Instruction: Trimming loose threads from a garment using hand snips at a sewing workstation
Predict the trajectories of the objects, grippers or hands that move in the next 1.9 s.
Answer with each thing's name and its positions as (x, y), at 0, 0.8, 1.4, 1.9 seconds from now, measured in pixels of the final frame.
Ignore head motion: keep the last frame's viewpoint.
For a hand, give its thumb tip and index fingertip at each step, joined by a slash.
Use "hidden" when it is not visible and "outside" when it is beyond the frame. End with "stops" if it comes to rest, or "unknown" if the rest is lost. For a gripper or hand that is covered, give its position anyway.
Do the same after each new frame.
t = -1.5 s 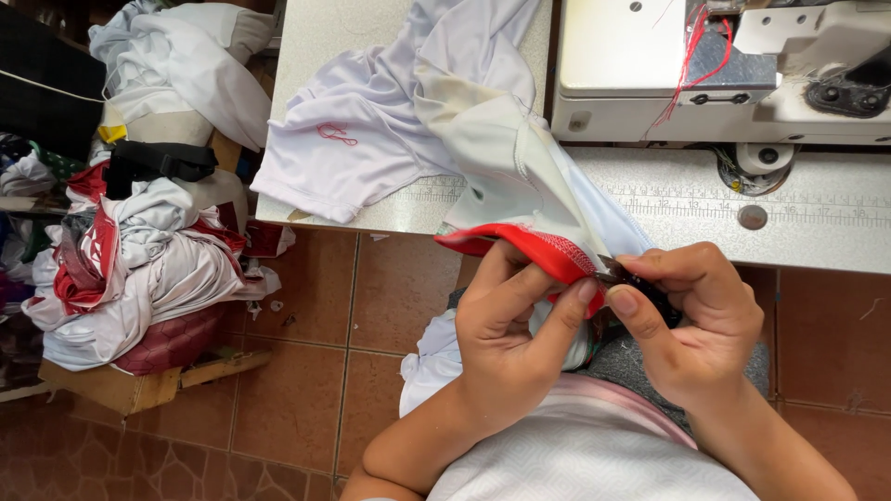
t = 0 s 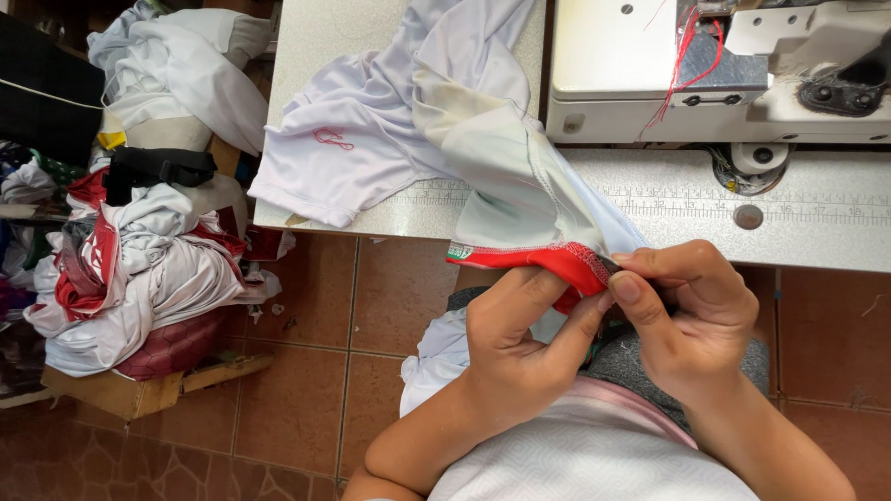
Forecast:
black thread snips: (633, 278) (629, 267) (697, 261) (653, 287)
left hand: (601, 289)/(599, 282) (595, 287)/(596, 285) (537, 254)/(542, 250) (582, 285)/(572, 273)
right hand: (623, 280)/(630, 271) (621, 272)/(632, 272) (686, 271)/(708, 251) (617, 294)/(646, 266)

